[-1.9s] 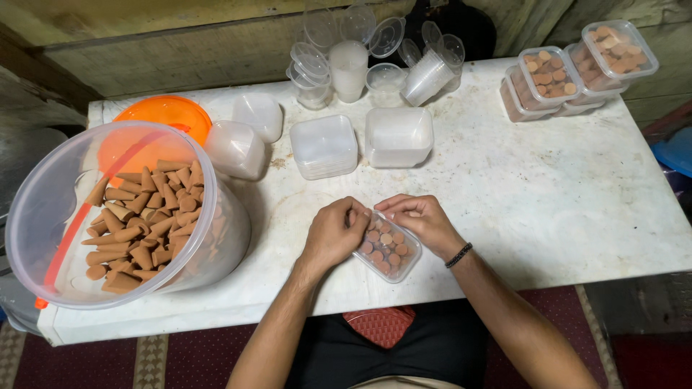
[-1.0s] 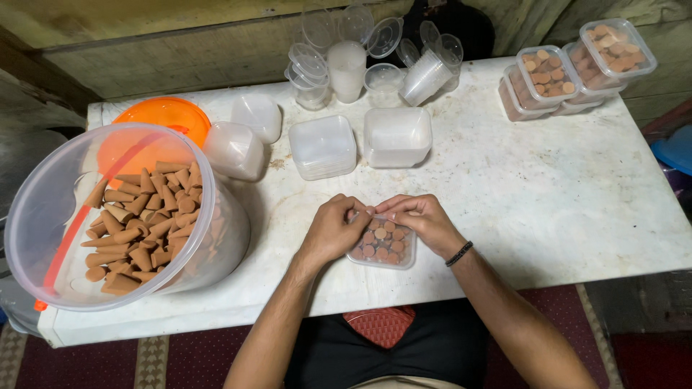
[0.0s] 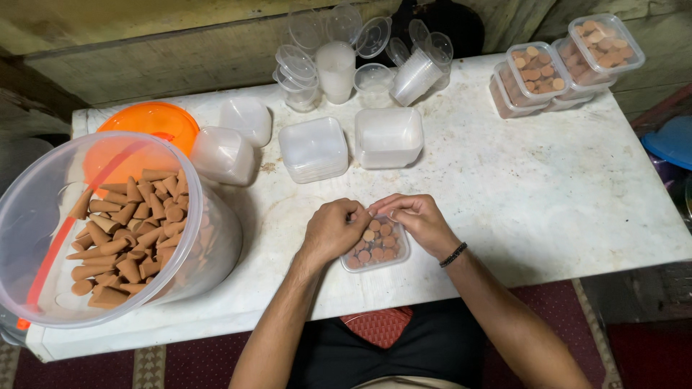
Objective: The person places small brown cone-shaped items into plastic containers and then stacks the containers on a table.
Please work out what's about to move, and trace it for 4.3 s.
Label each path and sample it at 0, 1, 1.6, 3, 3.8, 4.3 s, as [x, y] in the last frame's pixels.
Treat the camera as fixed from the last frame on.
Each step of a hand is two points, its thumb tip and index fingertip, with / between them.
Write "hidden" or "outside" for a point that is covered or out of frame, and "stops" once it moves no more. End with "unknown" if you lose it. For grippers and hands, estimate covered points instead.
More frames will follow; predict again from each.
lidded clear container full of brown cones: [375, 244] [377, 245] [446, 220] [554, 53] [567, 49] [563, 50]
left hand: [369, 213]/[363, 228] [367, 207]/[358, 200] [417, 232]/[409, 201] [546, 82]/[526, 54] [578, 92]/[535, 23] [568, 88]/[536, 19]
right hand: [388, 214]/[375, 213] [394, 215]/[384, 207] [460, 250]/[463, 232] [558, 82]/[586, 67] [593, 89]/[624, 49] [595, 85]/[630, 44]

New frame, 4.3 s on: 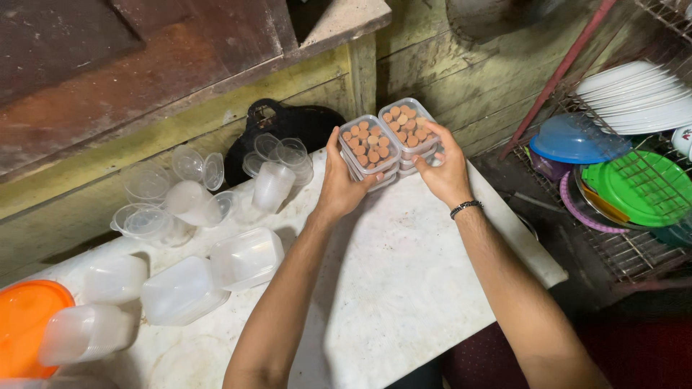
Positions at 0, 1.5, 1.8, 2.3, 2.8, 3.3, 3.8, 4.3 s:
open clear rectangular container: [248, 257] [248, 257] [240, 258] [239, 256] [235, 256] [229, 253] [255, 340] [242, 377]
left hand: [384, 174]/[337, 125] [212, 289]/[206, 275] [231, 300]/[186, 257] [236, 289]/[185, 240] [236, 287]/[180, 240] [238, 286]/[184, 242] [194, 355]/[189, 330] [215, 388]/[216, 364]
right hand: [413, 159]/[424, 122] [262, 282]/[253, 276] [248, 279]/[248, 277] [246, 275]/[248, 275] [239, 277]/[243, 276] [231, 279]/[233, 279] [264, 369]/[262, 377] outside

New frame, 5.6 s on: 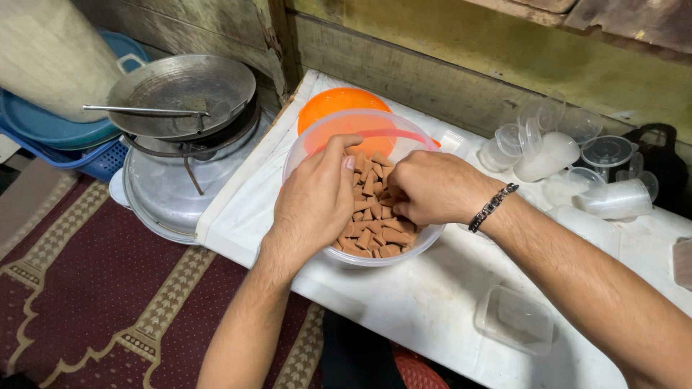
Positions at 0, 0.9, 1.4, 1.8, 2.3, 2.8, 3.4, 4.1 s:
open clear rectangular container: [517, 320] [517, 320] [524, 322] [520, 322] [510, 319] [502, 318] [505, 322] [505, 322]
small brown cone: hidden [523, 284] [520, 311] [515, 307] [509, 302] [497, 301] stops
left hand: [346, 156]/[358, 139] [522, 291]/[524, 267] [523, 314]/[527, 304] [499, 311]/[497, 306] [490, 345]/[510, 273] [488, 337]/[507, 275] [493, 325]/[504, 299] [358, 206]/[367, 202]
right hand: [398, 212]/[404, 202] [541, 294]/[535, 284] [540, 345]/[549, 303] [535, 338]/[531, 317] [512, 318]/[511, 311] [495, 311]/[497, 307] [520, 291]/[524, 280] [442, 248]/[436, 238]

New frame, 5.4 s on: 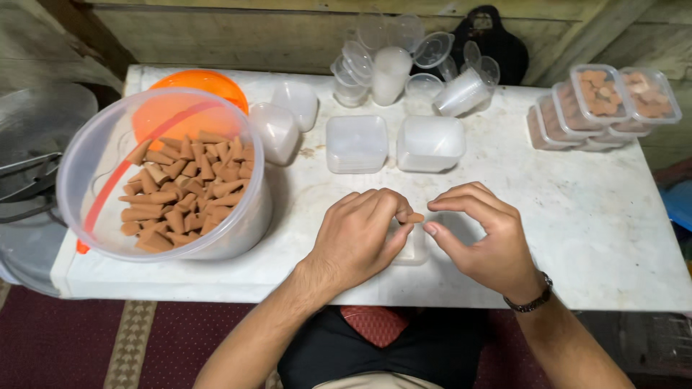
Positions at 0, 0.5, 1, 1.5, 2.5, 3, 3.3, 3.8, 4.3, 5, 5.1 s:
small brown cone: [413, 218] [404, 223] [388, 230] [384, 231] hidden hidden hidden [383, 230] stops
small brown cone: hidden hidden hidden hidden hidden hidden hidden [254, 194] [409, 243] [402, 235] [399, 234]
left hand: [406, 223]/[400, 220] [378, 215]/[374, 199] [368, 219]/[376, 214] [368, 218]/[377, 215] [216, 230]/[223, 208] [173, 195]/[169, 182] [175, 189]/[170, 154] [256, 205]/[240, 184] [399, 248]/[404, 221] [382, 266]/[385, 198] [381, 275]/[386, 203]
right hand: [430, 220]/[428, 208] [417, 224]/[411, 220] [392, 232]/[390, 230] [393, 234]/[392, 230] [276, 198]/[274, 193] [198, 192]/[187, 196] [201, 190]/[190, 194] [313, 185]/[314, 176] [428, 239]/[416, 234] [414, 241]/[412, 236] [410, 241]/[408, 237]

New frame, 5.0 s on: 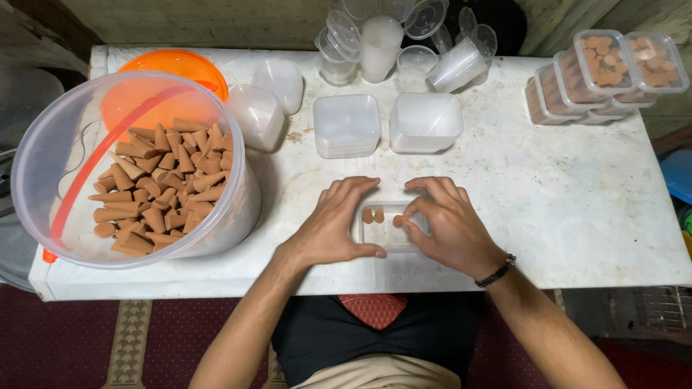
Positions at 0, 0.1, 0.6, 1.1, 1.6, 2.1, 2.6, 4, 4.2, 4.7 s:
left hand: [379, 254]/[380, 183] [378, 263]/[381, 188] [377, 260]/[380, 190] [378, 256]/[380, 191] [377, 256]/[380, 190] [378, 256]/[382, 188] [372, 270]/[374, 189] [132, 178]/[135, 165] [168, 183]/[158, 170] [166, 189]/[157, 175]
right hand: [412, 226]/[409, 221] [407, 226]/[405, 221] [397, 220]/[399, 218] [402, 223]/[406, 218] [401, 221]/[401, 220] [401, 222]/[402, 218] [401, 227]/[403, 221] [180, 141]/[149, 142] stops

